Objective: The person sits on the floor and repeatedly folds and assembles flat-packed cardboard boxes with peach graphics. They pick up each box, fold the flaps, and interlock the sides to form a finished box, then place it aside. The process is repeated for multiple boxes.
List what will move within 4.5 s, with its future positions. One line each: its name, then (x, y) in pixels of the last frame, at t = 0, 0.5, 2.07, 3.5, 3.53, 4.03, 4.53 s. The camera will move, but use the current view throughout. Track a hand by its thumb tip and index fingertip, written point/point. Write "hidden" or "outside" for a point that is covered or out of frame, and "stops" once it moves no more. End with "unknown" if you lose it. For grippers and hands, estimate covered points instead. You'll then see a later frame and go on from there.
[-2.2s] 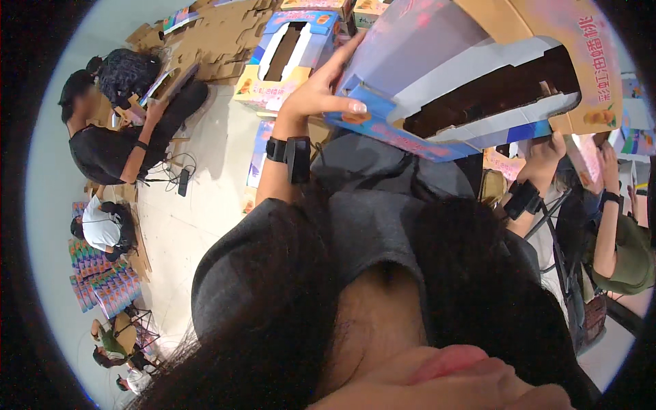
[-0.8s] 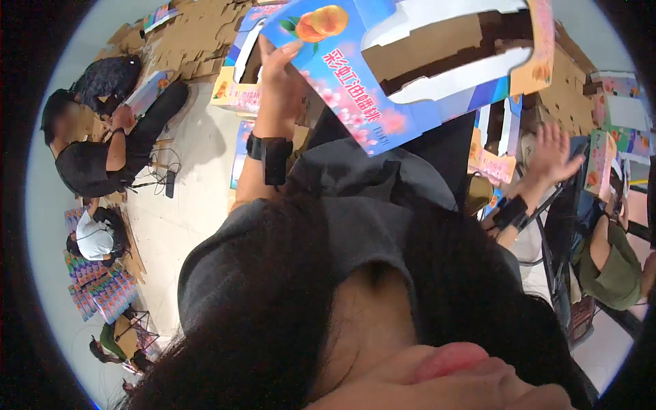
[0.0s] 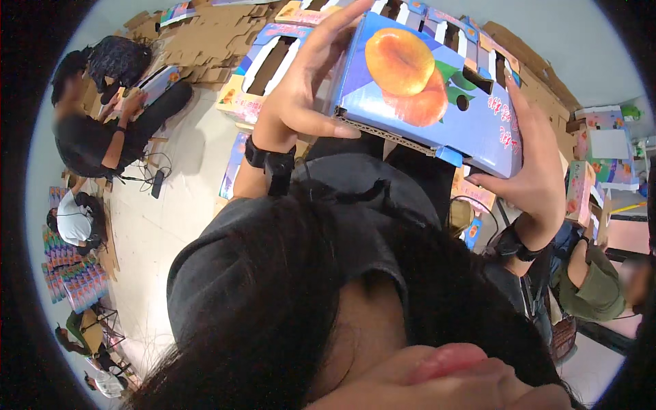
blue and orange peach-print cardboard box: (428, 92) (542, 113) (499, 168) (494, 154) stops
left hand: (339, 142)/(355, 1) (326, 46)/(346, 6) (493, 170)/(489, 179) (491, 182)/(488, 186) (492, 180)/(487, 187) (482, 178)/(465, 182) (476, 176)/(473, 177)
right hand: (482, 174)/(507, 80) (573, 185)/(617, 166) (527, 180)/(520, 180) (500, 175)/(513, 177) (500, 174)/(512, 177) (493, 175)/(519, 175) (484, 188)/(502, 180)

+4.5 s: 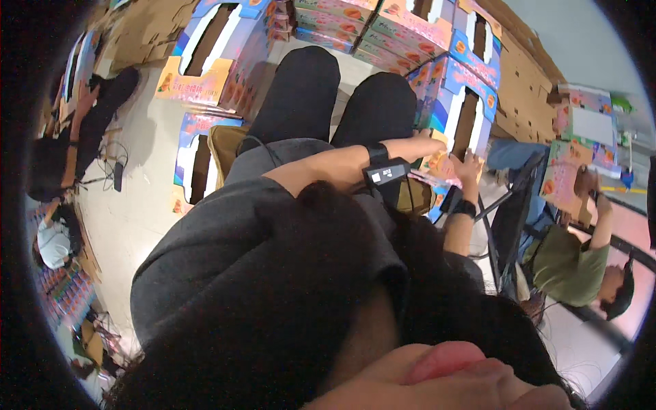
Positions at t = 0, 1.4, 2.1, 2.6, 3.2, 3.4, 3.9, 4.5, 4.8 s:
left hand: (440, 147)/(437, 146) (217, 103)/(186, 93) (243, 88)/(223, 55) (243, 91)/(224, 56) (230, 98)/(220, 60) (231, 96)/(220, 60) (235, 92)/(222, 60) (230, 64)/(235, 47) (236, 64)/(253, 42)
right hand: (449, 155)/(470, 147) (343, 121)/(337, 98) (333, 111)/(333, 109) (338, 95)/(340, 92) (422, 142)/(455, 123) (422, 145)/(456, 121) (420, 142)/(454, 116) (445, 95)/(446, 88) (447, 72)/(408, 64)

